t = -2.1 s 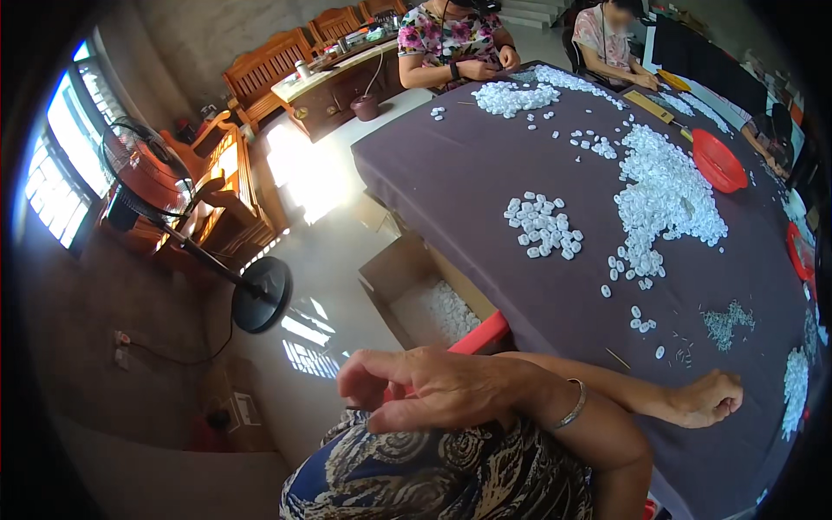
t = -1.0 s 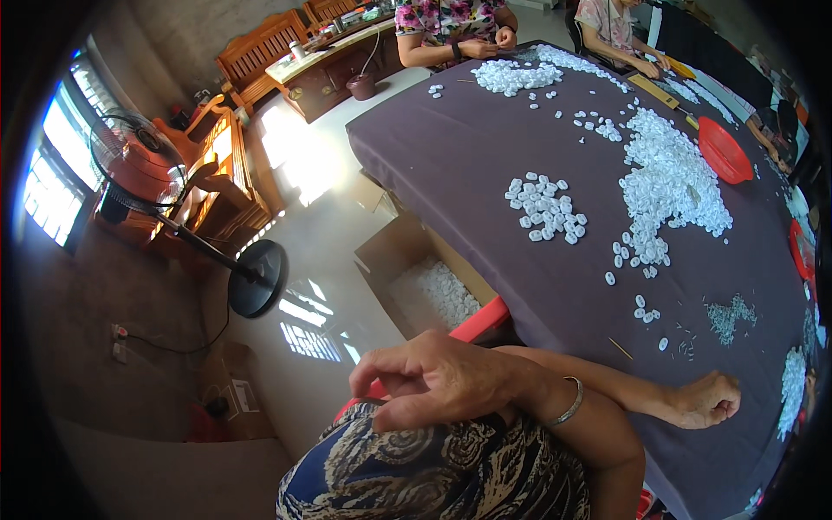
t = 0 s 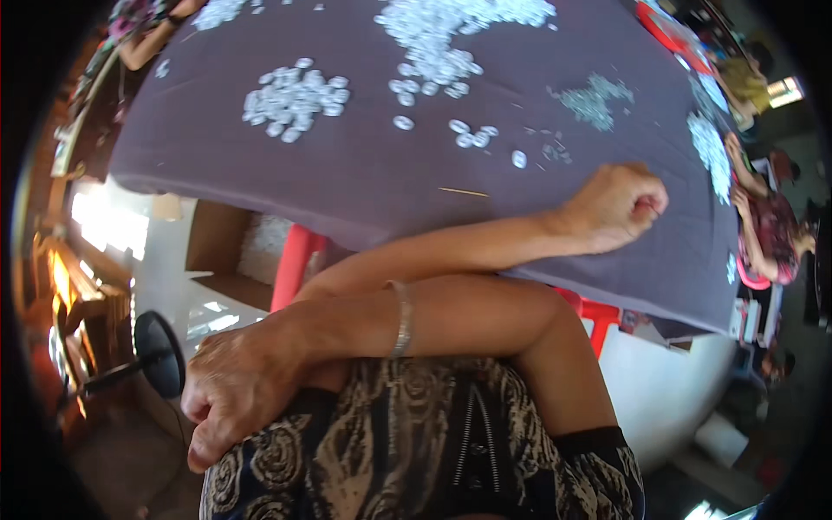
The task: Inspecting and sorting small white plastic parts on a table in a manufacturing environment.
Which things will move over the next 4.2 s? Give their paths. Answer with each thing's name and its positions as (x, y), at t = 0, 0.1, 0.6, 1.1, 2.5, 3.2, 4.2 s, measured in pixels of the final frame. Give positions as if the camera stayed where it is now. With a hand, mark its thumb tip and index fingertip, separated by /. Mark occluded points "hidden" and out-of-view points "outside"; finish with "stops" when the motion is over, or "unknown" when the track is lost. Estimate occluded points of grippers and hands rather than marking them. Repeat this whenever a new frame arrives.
white oval plastic part: (489, 131) (489, 131) (489, 131) (489, 131) (497, 127) (481, 142) (456, 128)
left hand: (647, 212)/(656, 215) (644, 219)/(654, 219) (626, 215)/(632, 213) (425, 89)/(430, 87) (466, 131)/(468, 114) (477, 147)/(479, 119) (451, 131)/(454, 106)
right hand: (201, 454)/(230, 423) (202, 459)/(226, 433) (216, 421)/(233, 388) (425, 186)/(437, 180) (500, 132)/(498, 125) (489, 136)/(484, 135) (544, 126)/(542, 122)

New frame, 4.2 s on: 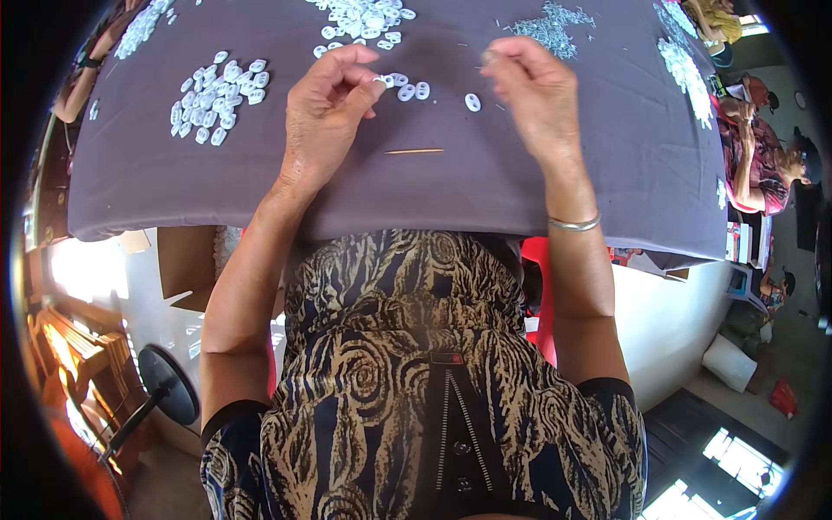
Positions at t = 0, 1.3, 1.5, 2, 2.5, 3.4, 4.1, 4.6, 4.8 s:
white oval plastic part: (385, 81) (417, 94) (416, 94) (416, 100) (414, 101) (413, 99) (414, 99) (406, 94) (396, 88)
left hand: (381, 86)/(378, 58) (404, 96)/(399, 70) (403, 95)/(396, 67) (406, 100)/(399, 71) (406, 99)/(390, 71) (406, 102)/(390, 67) (406, 98)/(389, 68) (400, 96)/(385, 66) (390, 91)/(375, 64)
right hand: (488, 56)/(485, 53) (408, 72)/(403, 74) (408, 74)/(405, 76) (407, 81)/(408, 86) (404, 85)/(415, 91) (431, 57)/(430, 77) (415, 85)/(419, 94) (449, 46)/(444, 51) (458, 55)/(455, 59)

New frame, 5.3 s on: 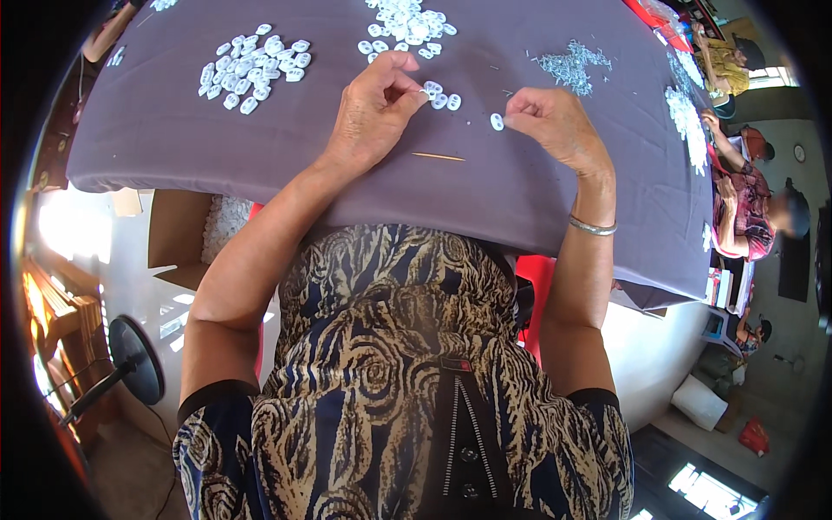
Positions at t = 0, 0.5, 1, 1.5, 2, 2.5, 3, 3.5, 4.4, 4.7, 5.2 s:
white oval plastic part: (428, 95) (432, 95) (446, 116) (447, 116) (444, 112) (447, 97) (449, 99) (448, 104) (396, 73) (376, 70) (340, 65)
white oval two-hole plastic part: (497, 122) (494, 117) (456, 96) (450, 99) (444, 105) (448, 93) (450, 95) (448, 101) (397, 72) (376, 68) (341, 64)
left hand: (422, 91)/(416, 67) (424, 96)/(420, 71) (440, 115)/(442, 83) (440, 117)/(442, 82) (440, 114)/(440, 79) (439, 103)/(436, 71) (444, 93)/(450, 75) (441, 102)/(453, 73) (391, 63)/(401, 55) (316, 33)/(319, 22) (350, 52)/(359, 40)
right hand: (512, 117)/(517, 117) (498, 121)/(503, 113) (463, 88)/(453, 84) (458, 92)/(451, 88) (449, 101)/(446, 99) (442, 114)/(442, 89) (446, 107)/(445, 82) (436, 116)/(448, 91) (475, 67)/(487, 74) (477, 90)/(482, 85) (448, 95)/(451, 81)

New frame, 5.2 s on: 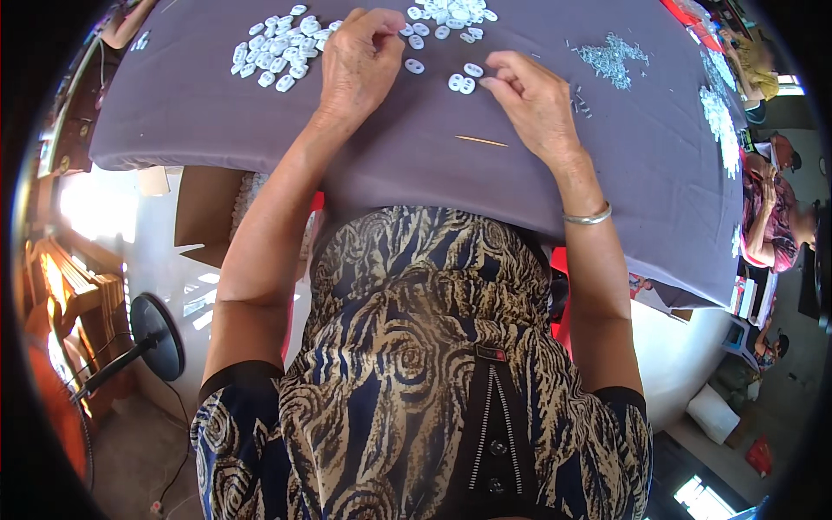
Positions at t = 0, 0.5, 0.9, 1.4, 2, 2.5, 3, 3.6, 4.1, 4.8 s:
white oval plastic part: (384, 44) (347, 40) (347, 40) hidden hidden hidden hidden hidden hidden hidden
white oval two-hole plastic part: (384, 42) (347, 39) (347, 39) hidden hidden hidden hidden hidden hidden hidden
left hand: (390, 33)/(400, 22) (411, 58)/(424, 50) (398, 45)/(412, 33) (406, 56)/(421, 41) (406, 60)/(427, 44) (405, 57)/(428, 53) (410, 55)/(424, 55) (409, 55)/(423, 54) (408, 54)/(422, 53) (408, 53)/(422, 46)
right hand: (491, 81)/(494, 67) (482, 82)/(478, 65) (524, 53)/(520, 44) (465, 23)/(465, 14) (472, 53)/(469, 37) (481, 56)/(481, 41) (473, 56)/(475, 45) (495, 47)/(494, 42) (503, 44)/(510, 44) (491, 56)/(490, 49)

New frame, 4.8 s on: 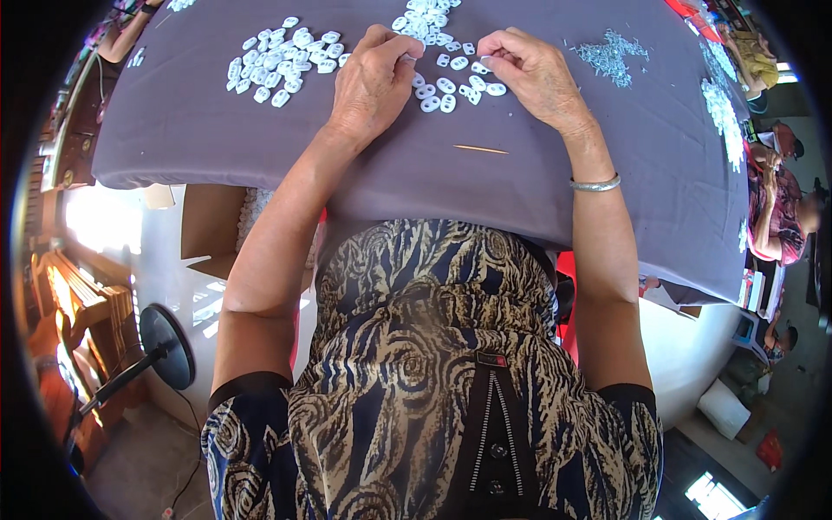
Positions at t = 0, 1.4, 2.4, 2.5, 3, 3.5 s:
white oval plastic part: (487, 61) hidden hidden (462, 49) (460, 61) (454, 56)
left hand: (403, 60)/(417, 53) (411, 58)/(418, 47) (435, 65)/(442, 48) (446, 65)/(453, 42) (457, 75)/(457, 59) (439, 49)/(445, 48)
right hand: (488, 60)/(486, 53) (502, 49)/(503, 47) (488, 51)/(498, 59) (472, 60)/(470, 57) (469, 56)/(456, 59) (468, 55)/(459, 58)

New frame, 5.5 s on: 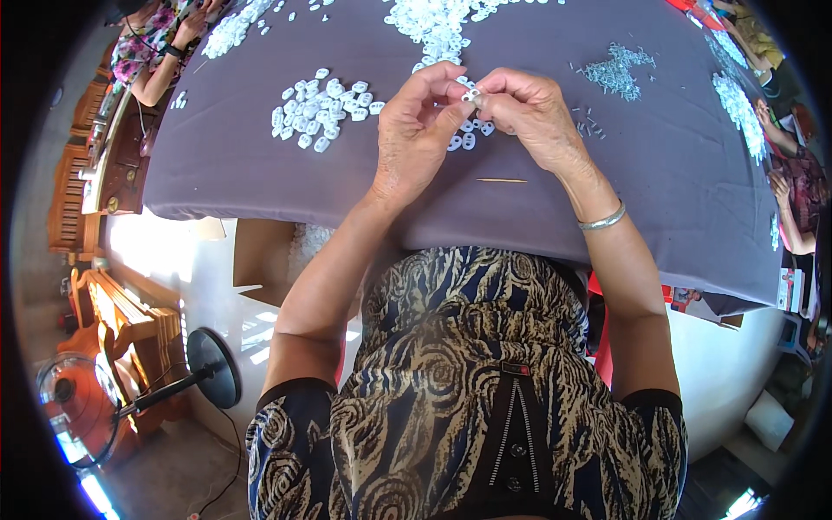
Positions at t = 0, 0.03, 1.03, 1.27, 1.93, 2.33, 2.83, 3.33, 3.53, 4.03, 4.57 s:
white oval plastic part: (471, 97) (470, 97) (459, 97) (462, 97) (458, 99) (459, 102) (481, 111) (485, 112) (489, 116) (481, 111) (475, 104)
small metal spring: hidden hidden hidden hidden hidden hidden (527, 79) (487, 101) (483, 104) stops
left hand: (468, 103)/(463, 73) (467, 102)/(462, 72) (455, 103)/(456, 73) (455, 102)/(455, 75) (452, 104)/(451, 77) (458, 107)/(458, 75) (479, 114)/(476, 90) (477, 117)/(477, 91) (478, 118)/(478, 91) (476, 115)/(473, 91) (475, 112)/(465, 91)
right hand: (483, 100)/(473, 104) (483, 99)/(473, 103) (474, 99)/(465, 101) (478, 91)/(470, 91) (607, 37)/(600, 72) (549, 80)/(553, 78) (528, 77)/(525, 76) (493, 96)/(486, 96) (487, 99)/(480, 99) stops

